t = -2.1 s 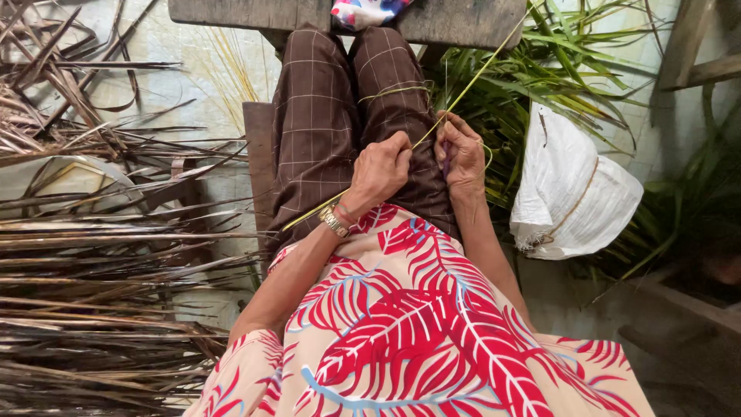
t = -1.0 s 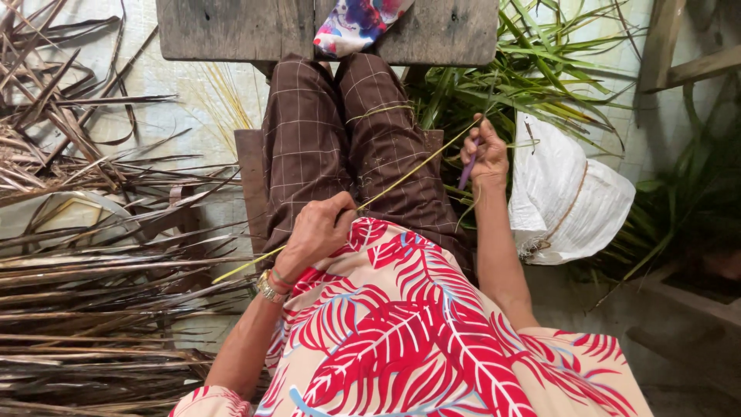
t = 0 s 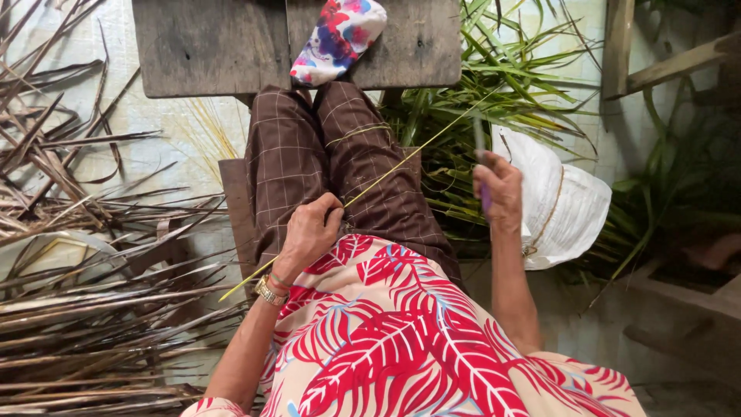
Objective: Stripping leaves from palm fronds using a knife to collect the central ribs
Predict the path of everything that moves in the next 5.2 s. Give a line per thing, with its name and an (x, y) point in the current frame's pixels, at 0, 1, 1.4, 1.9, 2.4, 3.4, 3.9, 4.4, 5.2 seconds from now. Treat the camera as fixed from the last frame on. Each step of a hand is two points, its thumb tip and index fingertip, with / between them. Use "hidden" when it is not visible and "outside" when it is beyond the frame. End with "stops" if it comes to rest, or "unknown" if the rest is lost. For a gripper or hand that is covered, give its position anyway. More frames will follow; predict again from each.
purple-handled knife: (482, 164) (481, 140) (482, 137) (480, 138) (485, 132) (472, 143) (488, 136) (463, 146) (487, 139)
thin yellow-green palm rib: (361, 195) (374, 204) (378, 202) (373, 206) (368, 206) (359, 208) (351, 209) (358, 206) (350, 206)
left hand: (341, 211)/(343, 209) (338, 229)/(341, 230) (341, 230)/(342, 233) (339, 234)/(340, 237) (332, 235)/(335, 239) (326, 231)/(329, 232) (318, 234)/(323, 234) (327, 231)/(332, 227) (312, 231)/(316, 228)
right hand: (478, 167)/(480, 150) (478, 136)/(475, 126) (479, 130)/(476, 120) (477, 125)/(476, 114) (483, 117)/(482, 108) (466, 140)/(467, 126) (484, 132)/(482, 123) (458, 145)/(455, 132) (483, 139)/(480, 126)

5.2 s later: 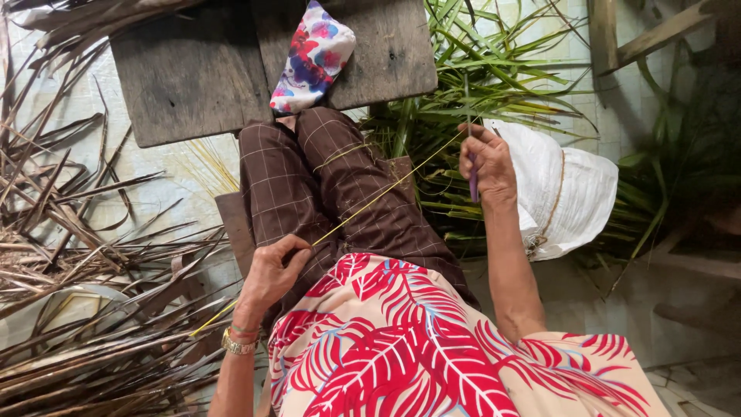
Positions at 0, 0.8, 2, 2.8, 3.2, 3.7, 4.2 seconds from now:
purple-handled knife: (470, 139) (479, 136) (422, 163) (440, 163) (400, 186) (436, 167) (488, 145)
thin yellow-green palm rib: (342, 224) (343, 229) (395, 176) (478, 113) (499, 86) (510, 84) (514, 102)
left hand: (307, 253)/(311, 250) (315, 257)/(319, 254) (394, 179)/(400, 178) (383, 191)/(389, 195) (393, 186)/(398, 186) (396, 200)/(399, 200) (367, 222)/(370, 223)
right hand: (466, 140)/(461, 127) (476, 132)/(472, 121) (418, 175)/(414, 154) (435, 167)/(432, 148) (400, 197)/(399, 175) (432, 176)/(426, 161) (483, 140)/(476, 125)

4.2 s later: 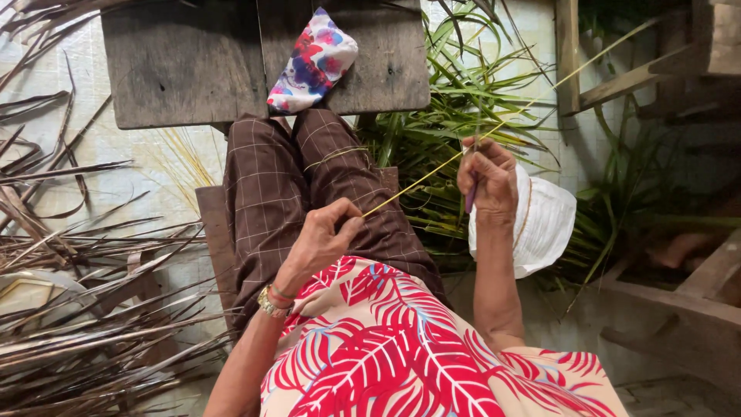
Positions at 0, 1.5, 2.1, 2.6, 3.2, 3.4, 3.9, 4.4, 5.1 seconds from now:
purple-handled knife: (476, 160) (399, 191) (441, 162) (454, 157) (457, 165) (394, 184) (437, 160) (449, 151) (475, 149)
thin yellow-green palm rib: (504, 122) (480, 113) (476, 125) (446, 155) (433, 159) (439, 141) (431, 158) (414, 165) (392, 178)
left hand: (360, 222)/(362, 223) (383, 199)/(386, 204) (365, 219)/(369, 225) (319, 234)/(321, 243) (316, 229)/(317, 231) (347, 219)/(347, 217) (329, 230)/(332, 229) (307, 234)/(309, 233) (279, 242)/(282, 239)
right hand: (472, 155)/(466, 140) (397, 200)/(397, 185) (438, 168)/(431, 156) (451, 158)/(445, 150) (449, 155)/(446, 148) (391, 192)/(388, 178) (434, 162)/(428, 151) (446, 148)/(443, 141) (474, 135)/(471, 129)

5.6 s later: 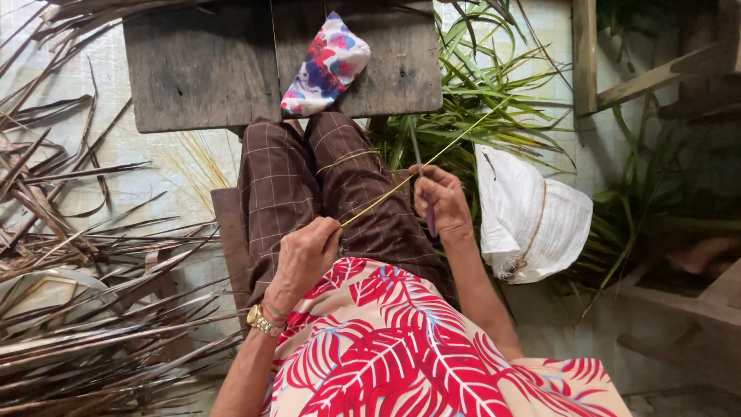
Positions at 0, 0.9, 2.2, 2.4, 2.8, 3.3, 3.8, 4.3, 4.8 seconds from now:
purple-handled knife: (423, 180) (481, 156) (454, 165) (463, 158) (393, 196) (440, 170) (493, 158) (478, 163) (411, 175)
thin yellow-green palm rib: (423, 166) (403, 178) (384, 203) (371, 206) (394, 186) (383, 203) (354, 211) (348, 128) (379, 187)
left hand: (340, 231)/(340, 232) (306, 237)/(306, 227) (351, 232)/(354, 231) (332, 236)/(335, 233) (374, 203)/(374, 200) (365, 220)/(368, 218) (312, 238)/(315, 235) (302, 183)/(303, 180) (377, 193)/(376, 195)
right hand: (418, 182)/(413, 169) (481, 140)/(475, 133) (450, 159)/(443, 149) (461, 150)/(455, 141) (391, 204)/(387, 186) (436, 169)/(431, 159) (493, 143)/(487, 137) (469, 165)/(471, 151) (404, 184)/(398, 164)

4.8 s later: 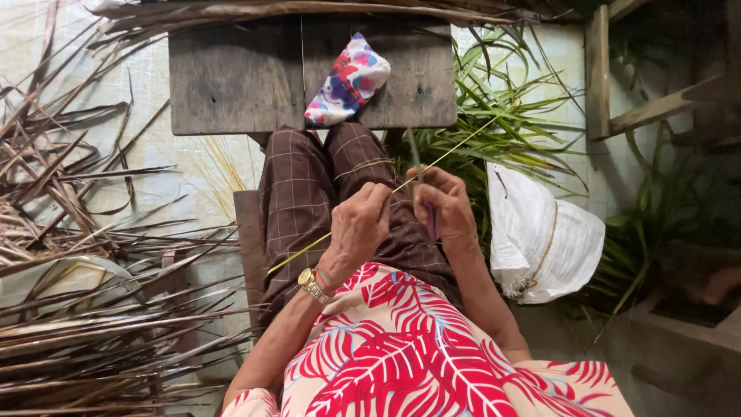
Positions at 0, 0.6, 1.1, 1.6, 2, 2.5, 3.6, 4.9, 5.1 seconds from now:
purple-handled knife: (423, 183) (463, 166) (479, 162) (488, 165) (420, 189) (450, 181) (499, 157) (540, 151) (541, 155)
thin yellow-green palm rib: (391, 192) (378, 208) (359, 209) (358, 207) (390, 200) (394, 208) (360, 217) (301, 210) (313, 139)
left hand: (390, 198)/(389, 199) (354, 223)/(356, 229) (324, 229)/(328, 230) (333, 223)/(334, 225) (372, 215)/(371, 220) (370, 223)/(371, 230) (327, 234)/(333, 239) (263, 244)/(261, 241) (235, 215)/(226, 211)
right hand: (416, 191)/(411, 172) (462, 164)/(457, 153) (481, 152)/(479, 143) (485, 152)/(480, 139) (416, 199)/(421, 175) (447, 179)/(440, 168) (500, 147)/(499, 141) (542, 130)/(536, 125) (544, 135)/(539, 128)

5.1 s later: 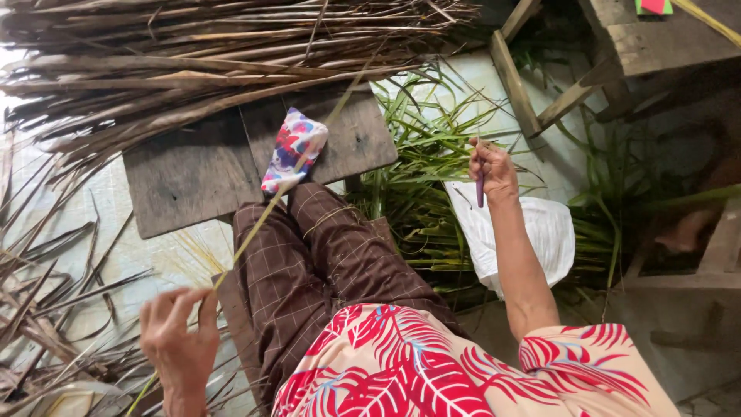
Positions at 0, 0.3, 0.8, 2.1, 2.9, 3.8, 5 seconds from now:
purple-handled knife: (479, 162) (422, 194) (373, 211) (392, 205) (417, 192) (421, 201) (391, 218)
thin yellow-green palm rib: (272, 204) (98, 157) (200, 248) (288, 291) (299, 292) (314, 301) (292, 315)
left hand: (216, 293)/(206, 291) (196, 211)/(181, 208) (291, 210)/(287, 212) (363, 228)/(368, 228) (366, 220)/(362, 223) (374, 228)/(379, 231) (362, 240)/(362, 243)
right hand: (475, 145)/(469, 141) (419, 199)/(418, 191) (364, 204)/(351, 191) (391, 210)/(384, 200) (414, 196)/(416, 186) (413, 189)/(405, 183) (386, 214)/(379, 208)

